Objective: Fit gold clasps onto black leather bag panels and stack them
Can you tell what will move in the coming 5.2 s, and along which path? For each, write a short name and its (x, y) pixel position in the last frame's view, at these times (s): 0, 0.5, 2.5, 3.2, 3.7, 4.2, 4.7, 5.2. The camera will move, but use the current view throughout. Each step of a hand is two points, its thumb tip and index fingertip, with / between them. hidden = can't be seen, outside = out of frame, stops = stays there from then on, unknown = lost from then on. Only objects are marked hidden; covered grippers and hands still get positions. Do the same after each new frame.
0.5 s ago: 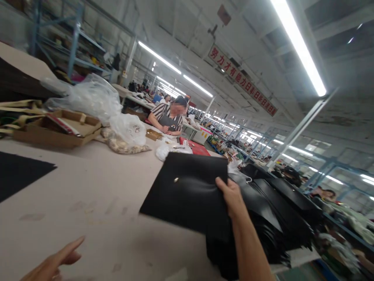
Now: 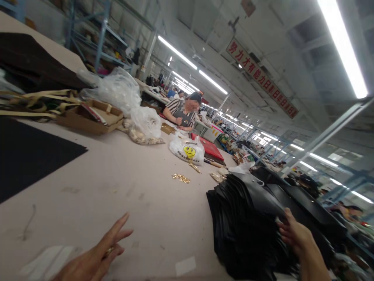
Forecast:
black leather panel: (32, 156) (32, 156) outside outside outside (96, 227) (103, 221) (92, 226)
gold clasp: hidden (107, 265) (90, 239) outside hidden hidden hidden hidden
right hand: (276, 208)/(278, 215) (148, 264)/(147, 251) (79, 245)/(92, 237) outside outside/(49, 269) unknown

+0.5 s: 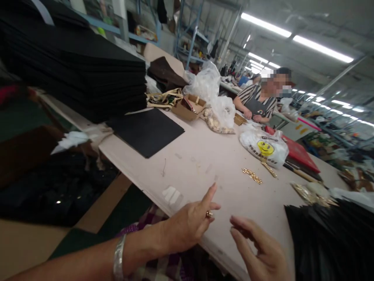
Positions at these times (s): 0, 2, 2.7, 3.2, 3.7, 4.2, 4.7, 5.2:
black leather panel: (147, 131) (159, 184) (148, 191) (157, 186) (206, 183) (206, 181) (200, 179) (195, 184)
gold clasp: (208, 214) (194, 188) (173, 200) hidden hidden hidden hidden hidden
left hand: (211, 218)/(216, 185) (180, 236)/(176, 236) (157, 212)/(157, 224) (160, 206)/(163, 217) (186, 213)/(208, 195) (199, 224)/(203, 203) (202, 221)/(203, 204) (203, 220)/(200, 206)
right hand: (237, 236)/(234, 224) (191, 189)/(193, 187) (171, 200)/(171, 204) (172, 196)/(179, 193) unknown

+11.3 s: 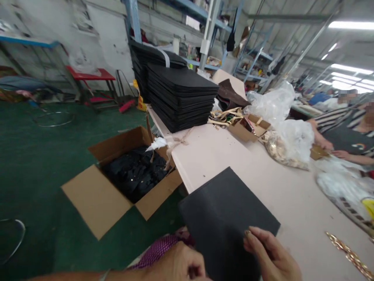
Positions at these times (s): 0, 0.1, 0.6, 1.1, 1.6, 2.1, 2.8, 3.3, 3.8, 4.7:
black leather panel: (228, 222) (230, 224) (232, 227) (231, 227) (238, 231) (257, 227) (276, 248) (275, 242) (275, 253) (274, 252)
gold clasp: hidden (239, 231) (229, 228) (229, 229) (240, 240) hidden hidden hidden hidden hidden
left hand: outside (197, 275)/(192, 275) (220, 240)/(220, 236) (218, 227)/(218, 247) (229, 237)/(229, 264) (253, 262)/(267, 230) outside/(276, 270) (261, 271)/(276, 271) outside/(271, 273) outside/(268, 274)

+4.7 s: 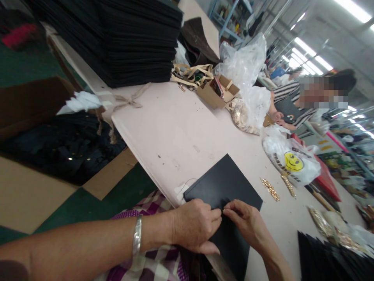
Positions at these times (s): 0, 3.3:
left hand: (220, 257)/(218, 222) (214, 239)/(233, 197)
right hand: (225, 209)/(225, 215) (240, 256)/(240, 241)

